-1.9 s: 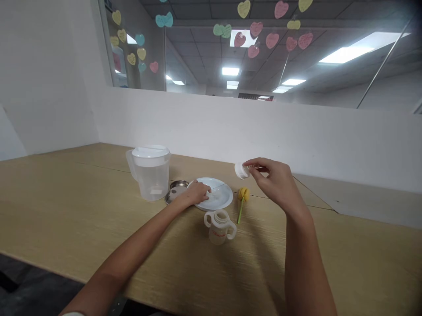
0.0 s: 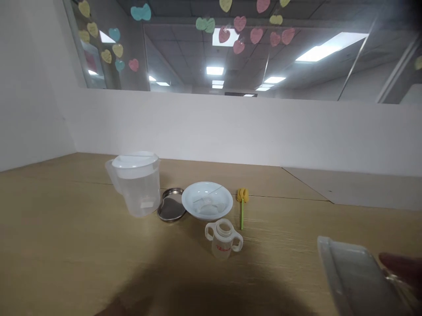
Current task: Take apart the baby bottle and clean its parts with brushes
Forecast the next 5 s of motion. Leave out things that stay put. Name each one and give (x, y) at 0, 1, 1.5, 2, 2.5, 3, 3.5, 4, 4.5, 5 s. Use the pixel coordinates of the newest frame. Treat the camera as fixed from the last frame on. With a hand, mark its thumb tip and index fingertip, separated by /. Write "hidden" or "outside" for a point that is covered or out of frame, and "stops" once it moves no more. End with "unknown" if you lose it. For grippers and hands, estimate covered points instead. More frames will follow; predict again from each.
white bottle collar ring: hidden hidden hidden (275, 237) (229, 178) (213, 186) (193, 179) (198, 199) (199, 203) (199, 205)
clear bottle nipple: hidden hidden hidden (303, 230) (243, 173) (221, 181) (225, 182) (215, 203) (212, 204) (211, 206)

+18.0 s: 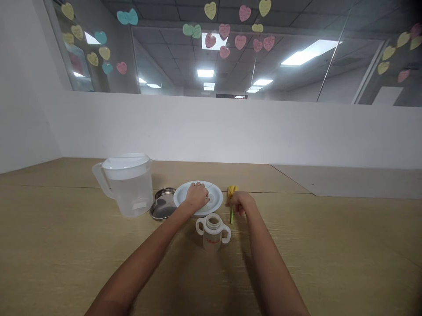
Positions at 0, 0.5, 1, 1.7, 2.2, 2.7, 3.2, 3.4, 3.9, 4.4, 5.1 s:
clear bottle straw with disc and white weight: hidden hidden hidden (204, 183) (200, 177) (194, 178) (190, 171) (192, 170) (202, 175) (202, 171) (195, 165)
yellow sponge brush with green handle: (232, 200) (235, 195) (233, 184) (217, 186) (215, 186) (208, 183) (215, 183) (208, 189) stops
left hand: (209, 199)/(206, 198) (208, 198)/(206, 199) (205, 197)/(205, 199) (203, 187)/(204, 185) (200, 178)/(200, 179) (194, 176)/(194, 183) (189, 170)/(189, 171) (192, 170)/(191, 169) (201, 175)/(202, 174) (202, 171)/(202, 170) (194, 164)/(193, 162)
right hand: (228, 207)/(235, 211) (234, 203)/(235, 207) (234, 194)/(235, 197) (226, 196)/(228, 198) (222, 196)/(223, 200) (216, 197)/(214, 200) (221, 196)/(224, 205) (214, 199)/(223, 209) (209, 195)/(214, 205) stops

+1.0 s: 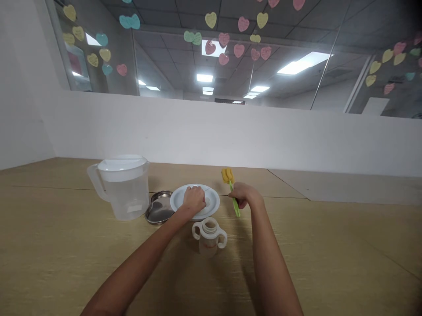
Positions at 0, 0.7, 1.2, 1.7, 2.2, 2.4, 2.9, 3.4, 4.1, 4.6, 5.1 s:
clear bottle straw with disc and white weight: hidden (202, 186) (198, 180) (191, 181) (188, 174) (191, 173) (200, 178) (200, 174) (194, 168) (181, 168) (185, 168)
yellow sponge brush with green handle: (231, 188) (216, 190) (213, 189) (206, 186) (214, 187) (207, 192) (205, 194) (207, 194) (206, 193) (212, 188) (195, 192)
left hand: (202, 201)/(202, 203) (201, 190)/(201, 189) (197, 181)/(198, 182) (192, 179)/(191, 186) (187, 173)/(187, 174) (190, 173)/(189, 172) (199, 178)/(200, 178) (200, 175)/(200, 173) (193, 167)/(191, 165) (182, 161)/(179, 160) (189, 165)/(185, 166)
right hand: (231, 198)/(232, 201) (223, 200)/(225, 202) (220, 200)/(220, 204) (214, 201)/(212, 204) (219, 200)/(221, 209) (211, 203)/(220, 213) (207, 199)/(211, 209) (209, 198)/(211, 206) (209, 198)/(214, 208) (218, 193)/(220, 202) (201, 195)/(202, 200)

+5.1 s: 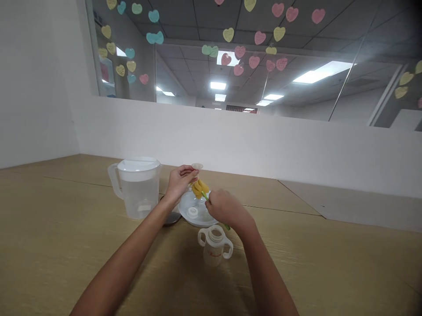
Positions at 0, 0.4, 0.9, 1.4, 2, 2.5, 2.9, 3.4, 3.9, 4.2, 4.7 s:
clear bottle straw with disc and white weight: (196, 174) (195, 174) (194, 173) (193, 172) (195, 174) (185, 180) (173, 197) (168, 207) (167, 212) hidden hidden
white bottle collar ring: (193, 212) (193, 212) (193, 212) (193, 212) (193, 212) (193, 212) (193, 212) (193, 212) (193, 212) (199, 201) (202, 198)
yellow sponge brush with green handle: (207, 198) (205, 200) (205, 201) (206, 201) (215, 194) (217, 195) (223, 193) (222, 191) (226, 193) (231, 193) (227, 195)
left hand: (200, 171)/(196, 171) (199, 170)/(194, 170) (197, 168)/(193, 168) (194, 166)/(192, 165) (198, 168)/(195, 167) (191, 173)/(189, 173) (172, 193)/(173, 193) (175, 200)/(171, 199) (175, 195)/(174, 196) (200, 199)/(200, 197) (200, 203)/(204, 189)
right hand: (210, 201)/(210, 206) (210, 204)/(208, 206) (211, 205)/(209, 205) (211, 205)/(210, 206) (221, 199)/(221, 204) (223, 201)/(224, 205) (226, 198)/(228, 202) (226, 197)/(225, 198) (230, 198)/(231, 202) (235, 201)/(236, 203) (231, 201)/(234, 205)

